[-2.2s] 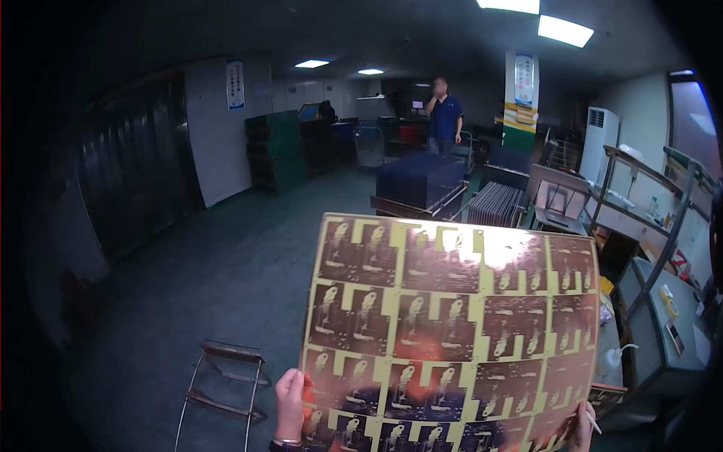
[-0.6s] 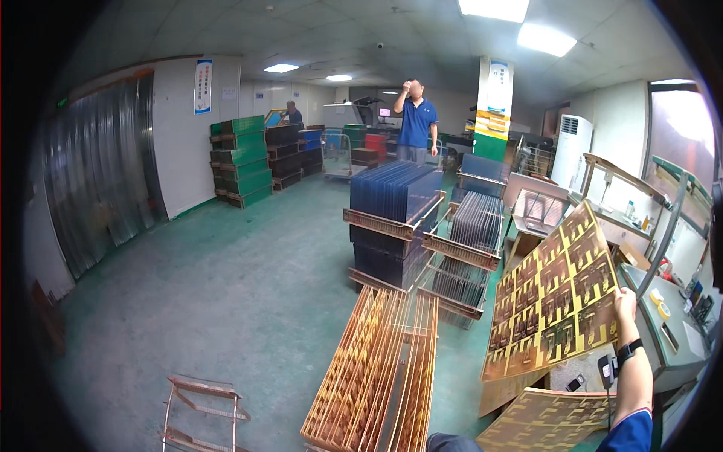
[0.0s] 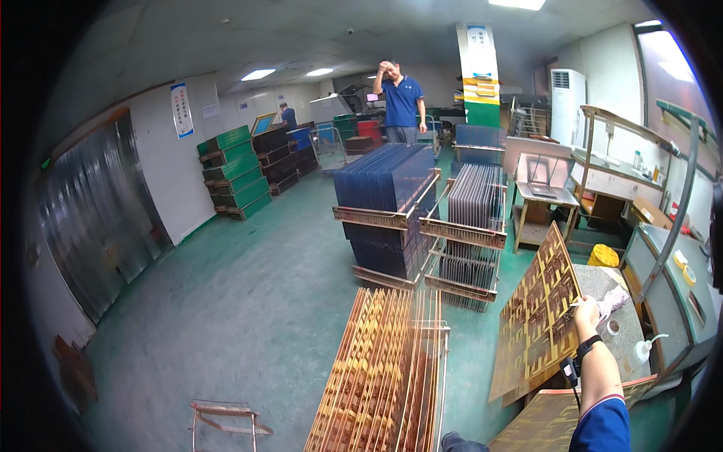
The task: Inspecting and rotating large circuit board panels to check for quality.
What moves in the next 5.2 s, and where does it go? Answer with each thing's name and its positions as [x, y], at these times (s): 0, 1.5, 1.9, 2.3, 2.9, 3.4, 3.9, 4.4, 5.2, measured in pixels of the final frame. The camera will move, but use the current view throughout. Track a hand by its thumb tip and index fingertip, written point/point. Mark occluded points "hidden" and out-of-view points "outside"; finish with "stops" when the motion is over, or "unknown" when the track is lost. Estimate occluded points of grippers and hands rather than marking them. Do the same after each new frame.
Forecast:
copper circuit board panel: [538, 316] [537, 336] stops
copper circuit board panel: [542, 423] [542, 423] [542, 423] [542, 423] [542, 423] [542, 423] [542, 423] [542, 423] outside
thin white pen tool: [576, 304] [570, 340] [570, 402] [560, 417] [558, 421] [557, 421] [558, 404] [561, 411] [570, 431]
right hand: [578, 299]/[581, 301] [572, 334]/[575, 319] [573, 392]/[576, 377] [566, 408]/[567, 391] [565, 411]/[567, 390] [567, 410]/[567, 394] [566, 392]/[569, 390] [565, 400]/[570, 396] [561, 431]/[568, 424]

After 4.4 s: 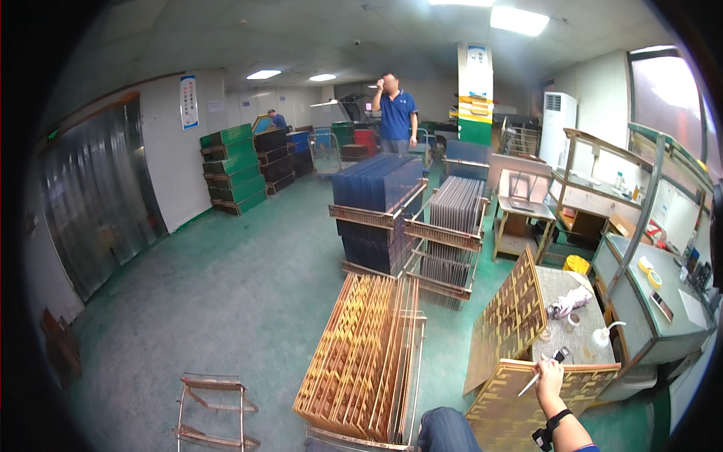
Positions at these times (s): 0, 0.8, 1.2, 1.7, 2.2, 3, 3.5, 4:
copper circuit board panel: [529, 405] [530, 418] [523, 421] [552, 391] [569, 287] [496, 352] [504, 357] [535, 357]
thin white pen tool: [531, 382] [540, 398] [571, 408] [635, 375] hidden hidden hidden hidden
right hand: [534, 372]/[538, 367] [532, 398]/[537, 391] [562, 409]/[571, 405] [619, 367]/[626, 366] unknown

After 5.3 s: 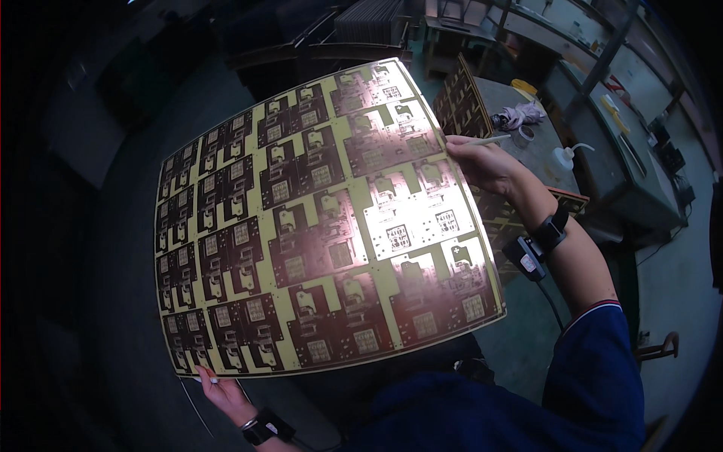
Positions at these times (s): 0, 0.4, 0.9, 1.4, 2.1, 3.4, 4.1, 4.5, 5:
copper circuit board panel: [311, 220] [301, 215] [291, 215] [268, 232] [267, 231] [278, 224] [278, 222] [277, 221] [270, 218]
thin white pen tool: [488, 140] [483, 150] [479, 153] [490, 167] hidden hidden hidden hidden hidden
small white cloth wad: [208, 380] [208, 384] [210, 386] [216, 387] [192, 395] [176, 369] hidden hidden hidden
left hand: [195, 367]/[197, 354] [195, 373]/[196, 361] [199, 375]/[201, 362] [208, 375]/[206, 363] [180, 380]/[188, 366] [182, 360]/[189, 371] [180, 349]/[191, 359] stops
right hand: [446, 147]/[430, 148] [443, 156]/[428, 159] [443, 158]/[429, 158] [462, 163]/[459, 174] [482, 158]/[480, 170] [483, 169]/[479, 178] [478, 171]/[471, 177] [473, 169]/[469, 174] [466, 166]/[460, 175]

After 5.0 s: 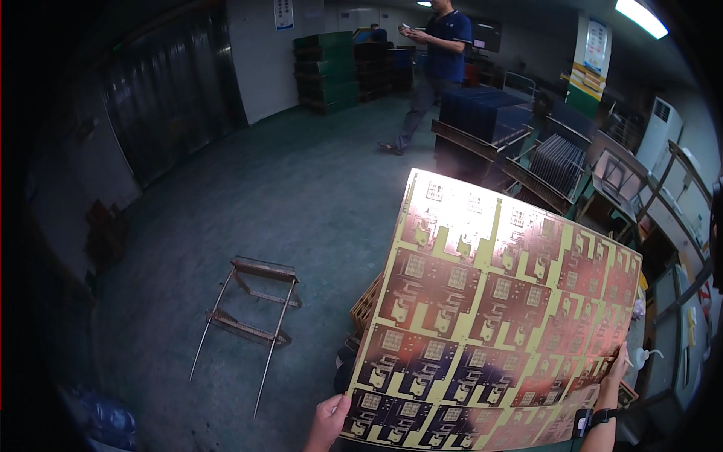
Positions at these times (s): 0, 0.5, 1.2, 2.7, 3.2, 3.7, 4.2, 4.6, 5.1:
copper circuit board panel: [506, 316] [502, 319] [504, 322] [498, 340] [510, 341] [539, 335] [550, 330] [550, 327] [512, 333]
thin white pen tool: hidden hidden hidden [622, 369] [627, 371] [632, 375] [634, 377] [634, 380] [630, 374]
right hand: [625, 340]/[618, 342] [624, 340]/[616, 347] [626, 333]/[617, 342] [613, 357]/[607, 354] [616, 357]/[610, 351] [624, 356]/[615, 353] [627, 358]/[619, 354] [628, 360]/[620, 357] [615, 360]/[611, 360]

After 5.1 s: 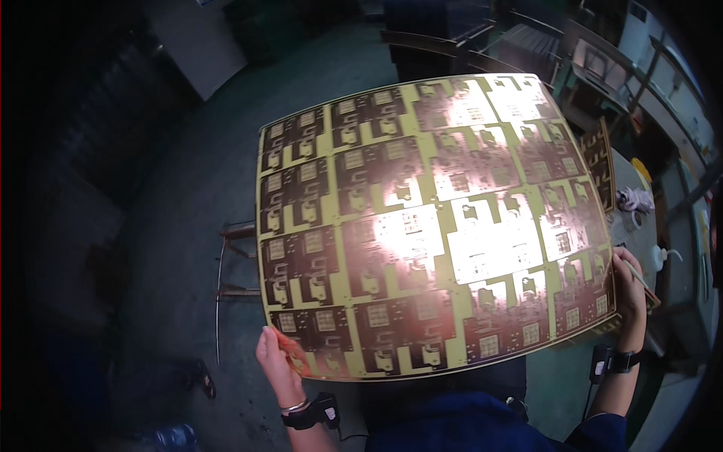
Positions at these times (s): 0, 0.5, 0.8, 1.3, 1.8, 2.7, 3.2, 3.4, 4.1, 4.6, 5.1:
copper circuit board panel: [435, 220] [414, 222] [412, 224] [413, 221] [411, 215] [404, 214] [404, 220] [397, 222] [400, 230] [436, 228] [461, 222]
thin white pen tool: [639, 279] hidden hidden hidden hidden hidden hidden hidden [607, 276] [616, 286] [614, 288]
left hand: [264, 328]/[281, 339] [264, 332]/[279, 345] [265, 334]/[279, 346] [265, 335]/[280, 348] [266, 335]/[277, 348] [246, 318]/[264, 323] [241, 317]/[264, 317] [243, 319]/[263, 319] [245, 322]/[263, 336] [243, 323]/[260, 335] [246, 319]/[263, 320]
right hand: [614, 257]/[609, 258] [610, 251]/[603, 257] [611, 252]/[602, 254] [612, 254]/[604, 262] [607, 256]/[600, 257] [617, 251]/[608, 254] [615, 250]/[608, 253] [615, 251]/[606, 255] [596, 255]/[589, 259] [596, 262]/[586, 258] [598, 263]/[586, 255]

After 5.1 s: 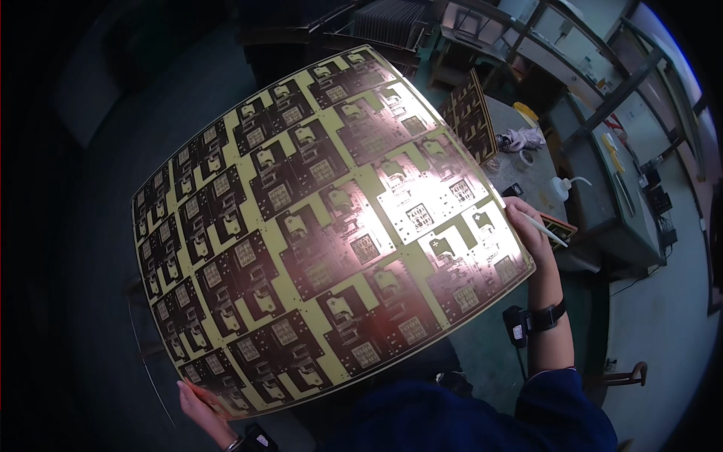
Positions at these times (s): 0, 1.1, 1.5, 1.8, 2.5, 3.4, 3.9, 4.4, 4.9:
copper circuit board panel: [311, 226] [315, 215] [306, 218] [291, 218] [282, 235] [282, 238] [279, 230] [276, 231] [280, 237]
thin white pen tool: [543, 229] [549, 232] [546, 225] [532, 196] [521, 196] hidden hidden hidden hidden
left hand: [180, 379]/[195, 376] [185, 389]/[204, 400] [193, 388]/[212, 395] [198, 384]/[218, 393] [199, 387]/[219, 395] [195, 389]/[216, 397] [190, 386]/[209, 398] [187, 385]/[205, 397] [193, 386]/[211, 394]
right hand: [509, 208]/[492, 204] [514, 225]/[507, 225] [514, 223]/[514, 226] [495, 189]/[490, 203] [484, 184]/[476, 195] [487, 196]/[478, 199] stops

